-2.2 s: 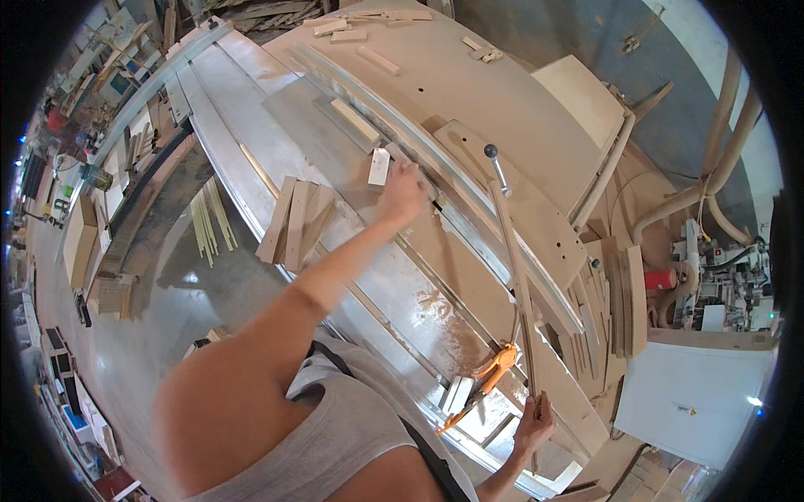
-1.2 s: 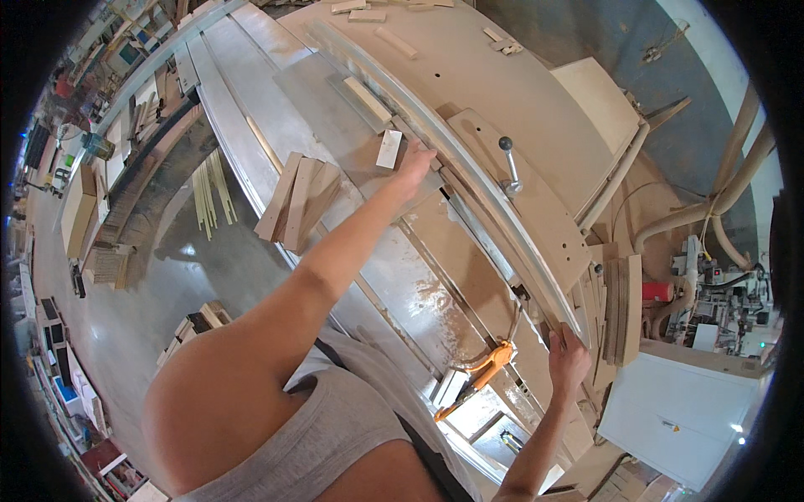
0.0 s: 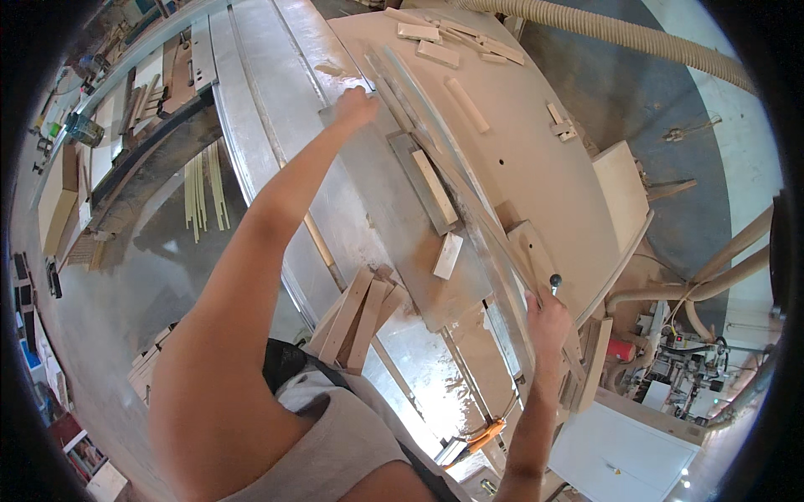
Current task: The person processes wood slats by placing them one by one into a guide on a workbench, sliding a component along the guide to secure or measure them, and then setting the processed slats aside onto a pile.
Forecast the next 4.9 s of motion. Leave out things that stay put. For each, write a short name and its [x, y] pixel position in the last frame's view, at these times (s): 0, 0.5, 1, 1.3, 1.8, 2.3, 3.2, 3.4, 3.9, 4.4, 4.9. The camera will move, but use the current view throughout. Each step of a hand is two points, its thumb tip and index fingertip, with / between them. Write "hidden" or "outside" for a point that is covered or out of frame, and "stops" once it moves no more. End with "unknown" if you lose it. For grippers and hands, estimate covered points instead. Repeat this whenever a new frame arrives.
long wooden push stick: [484, 220] [523, 252] [532, 317] [505, 321] [520, 360] [503, 377] [514, 357] [521, 342] [509, 297] [484, 222] [510, 248]
short wood slat: [391, 100] [388, 84] [327, 187] [315, 202] [306, 212] stops
short wood slat: [367, 325] [367, 325] [367, 325] [367, 325] [346, 292] [468, 259] [474, 251] [477, 248] [443, 180] [410, 123] [382, 80]
left hand: [377, 102]/[368, 99] [393, 87]/[380, 83] [314, 186]/[319, 180] [322, 214]/[313, 201] [349, 293]/[334, 278] [478, 259]/[458, 239] [481, 247]/[471, 228] [492, 256]/[482, 233] [439, 249]/[441, 216] [382, 123]/[375, 113] [389, 92]/[374, 89]
right hand: [533, 298]/[541, 285] [538, 363]/[548, 353] [511, 424]/[510, 427] [504, 426]/[507, 427] [496, 450]/[497, 447] [507, 455]/[515, 449] [528, 425]/[535, 418] [534, 414]/[542, 407] [536, 378]/[546, 368] [527, 292]/[537, 287] [529, 359]/[539, 349]

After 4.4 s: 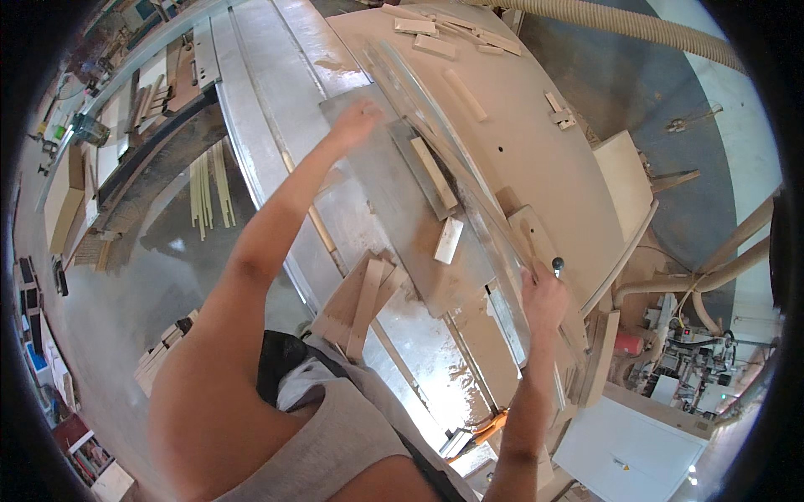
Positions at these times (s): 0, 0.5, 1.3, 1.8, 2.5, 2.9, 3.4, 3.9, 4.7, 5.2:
long wooden push stick: [484, 207] [511, 233] [521, 336] [507, 369] [513, 353] [520, 319] [499, 246] [500, 215] [509, 287] [498, 309]
short wood slat: [307, 197] [307, 197] [307, 197] [307, 197] [307, 197] [307, 197] [307, 197] [307, 197] [307, 197] [322, 191]
short wood slat: [408, 113] [382, 75] [471, 234] [476, 254] [474, 240] [479, 227] [426, 142] [389, 90] [316, 159] [314, 181]
left hand: [381, 113]/[374, 105] [388, 86]/[374, 83] [468, 248]/[478, 255] [468, 267]/[468, 251] [485, 244]/[478, 225] [499, 260]/[499, 241] [399, 146]/[396, 133] [381, 91]/[367, 87] [308, 157]/[313, 155] [313, 193]/[304, 174]
right hand: [528, 275]/[539, 271] [533, 343]/[543, 334] [501, 434]/[507, 430] [505, 449]/[509, 447] [527, 421]/[536, 413] [534, 392]/[543, 384] [535, 333]/[544, 325] [535, 296]/[547, 280] [497, 400]/[506, 398] [485, 415]/[493, 411]

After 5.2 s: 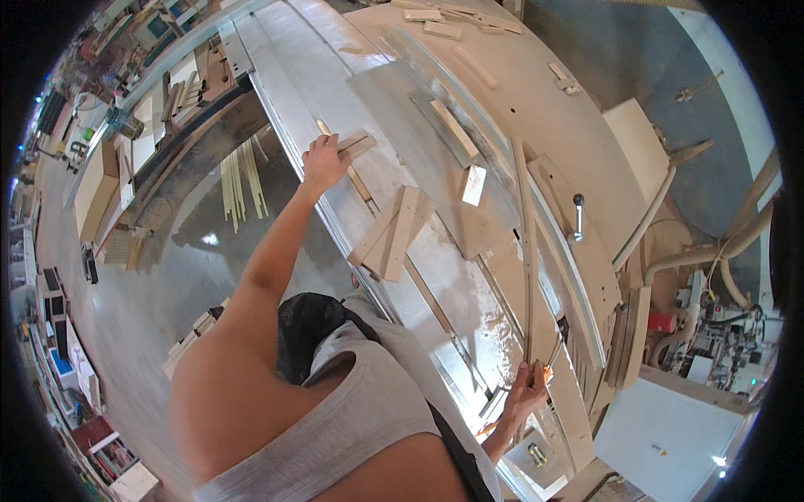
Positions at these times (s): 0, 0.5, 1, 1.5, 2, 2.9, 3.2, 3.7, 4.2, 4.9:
long wooden push stick: [529, 251] [535, 283] [552, 311] [538, 310] [540, 315] [552, 275] [539, 232] [525, 171] [521, 173] [558, 266]
short wood slat: [401, 233] [403, 220] [462, 253] [489, 206] [506, 200] [500, 176] [473, 141] [435, 99] [406, 72] [487, 168]
left hand: [347, 154]/[338, 139] [399, 230]/[394, 211] [445, 252]/[439, 230] [488, 226]/[476, 203] [523, 214]/[505, 196] [521, 219]/[518, 203] [462, 172]/[464, 162] [399, 92]/[392, 90] [405, 67]/[392, 69] [492, 193]/[498, 201]
right hand: [526, 365]/[534, 362] [526, 387]/[526, 387] [536, 407]/[541, 404] [535, 404]/[538, 401] [538, 413]/[546, 409] [570, 353]/[579, 345] [573, 320]/[581, 311] [571, 241]/[577, 234] [565, 242]/[571, 241] [545, 372]/[542, 381]

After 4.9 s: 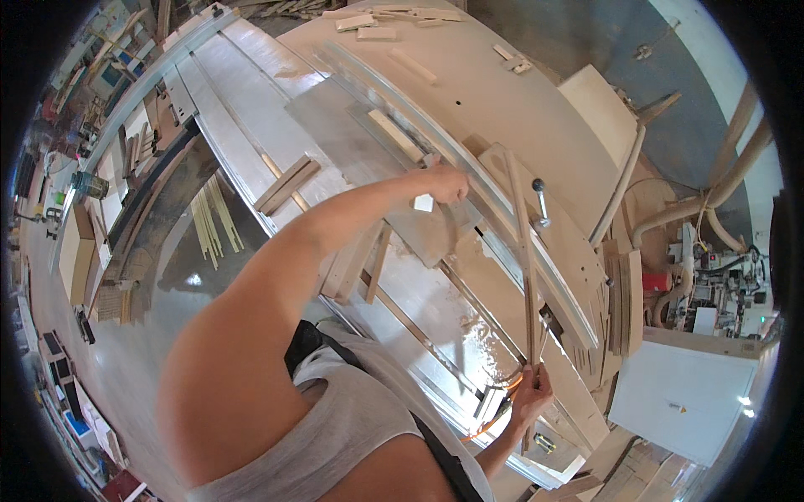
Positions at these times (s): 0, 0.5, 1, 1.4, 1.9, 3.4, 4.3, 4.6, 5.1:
long wooden push stick: [526, 257] [528, 297] [516, 310] [522, 283] [501, 226] [501, 226] [502, 285] [506, 302] [513, 313]
short wood slat: [437, 169] [452, 191] [453, 187] [447, 178] hidden [291, 156] [274, 177] stops
short wood slat: [378, 262] [378, 262] [378, 262] [378, 262] [378, 262] [378, 262] [381, 244] [393, 254] [446, 197]
left hand: [447, 194]/[456, 201] [467, 216]/[460, 198] [470, 198]/[458, 184] [469, 196]/[455, 181] [422, 163]/[416, 148] [284, 156]/[288, 152] [394, 273]/[391, 249] [397, 258]/[390, 239] [449, 200]/[446, 196]
right hand: [530, 367]/[528, 377] [532, 400]/[536, 398] [547, 391]/[552, 386] [559, 354]/[566, 343] [549, 302]/[556, 292] [523, 341]/[531, 335] [516, 387]/[516, 391] [521, 395]/[522, 392] [526, 402]/[529, 401]

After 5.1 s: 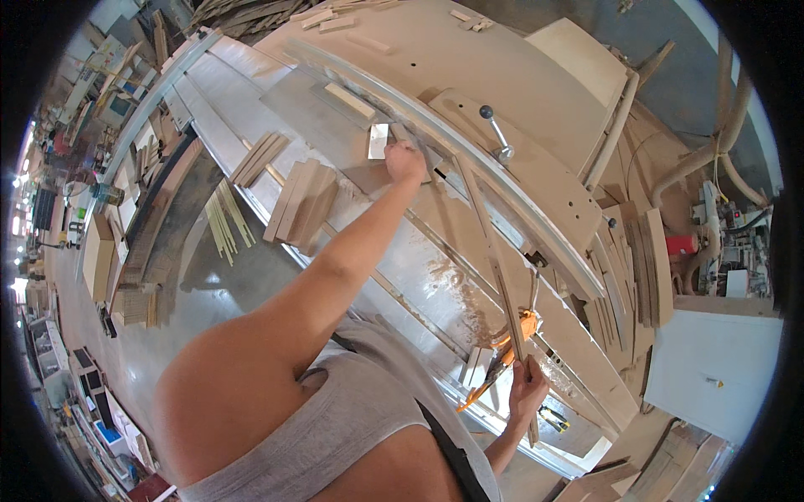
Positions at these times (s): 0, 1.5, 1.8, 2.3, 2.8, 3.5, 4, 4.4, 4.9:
long wooden push stick: [492, 257] [463, 179] [445, 143] [379, 100] [437, 150] [490, 217] [499, 256] [498, 240] [497, 209]
short wood slat: [408, 149] hidden hidden [307, 74] [290, 60] [398, 127] [409, 136] [407, 140] [398, 128]
left hand: [411, 151]/[409, 149] [340, 95]/[347, 99] [302, 87]/[305, 91] [304, 76]/[297, 82] [296, 67]/[294, 67] [409, 144]/[413, 138] [436, 136]/[422, 132] [408, 123]/[408, 134] [416, 130]/[411, 135]
right hand: [520, 362]/[525, 361] [529, 260]/[539, 249] [521, 216]/[530, 205] [443, 136]/[453, 126] [497, 235]/[508, 222] [510, 341]/[524, 335] [531, 363]/[537, 359] [550, 333]/[557, 325] [542, 284]/[551, 272]

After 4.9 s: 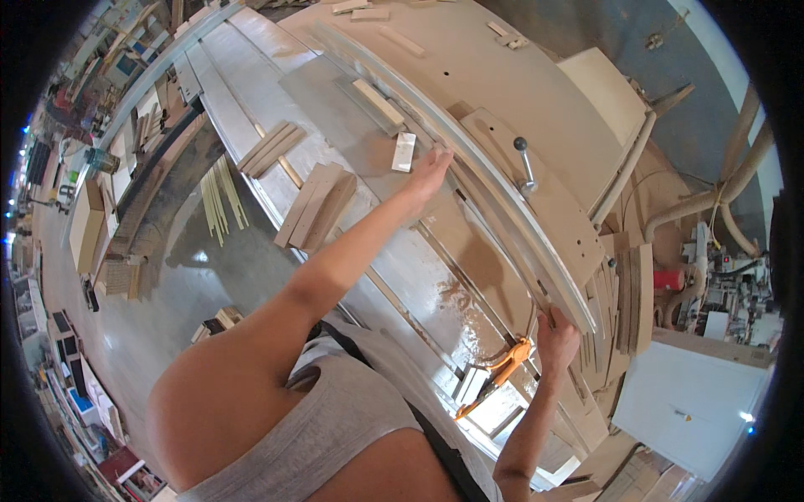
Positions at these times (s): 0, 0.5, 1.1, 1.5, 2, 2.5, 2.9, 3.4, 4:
long wooden push stick: [511, 238] [476, 165] [409, 105] [459, 148] [465, 191] [468, 221] [483, 245] [499, 262] [498, 281]
short wood slat: [427, 141] [372, 89] [329, 54] [310, 42] [273, 131] [258, 140] stops
short wood slat: hidden hidden hidden hidden [305, 207] [305, 207] [304, 193] [391, 185] [431, 155]
left hand: [448, 148]/[438, 149] [330, 77]/[331, 78] [327, 60]/[317, 65] [319, 51]/[317, 53] [260, 138]/[268, 132] [282, 148]/[281, 139] [318, 205]/[303, 192] [383, 186]/[385, 178] [444, 168]/[440, 154]
right hand: [543, 316]/[552, 306] [539, 251]/[548, 239] [477, 154]/[486, 146] [506, 248]/[516, 241] [493, 308]/[507, 302] [491, 342]/[507, 336] [496, 360]/[508, 353] [513, 370]/[525, 363] [515, 387]/[523, 381]

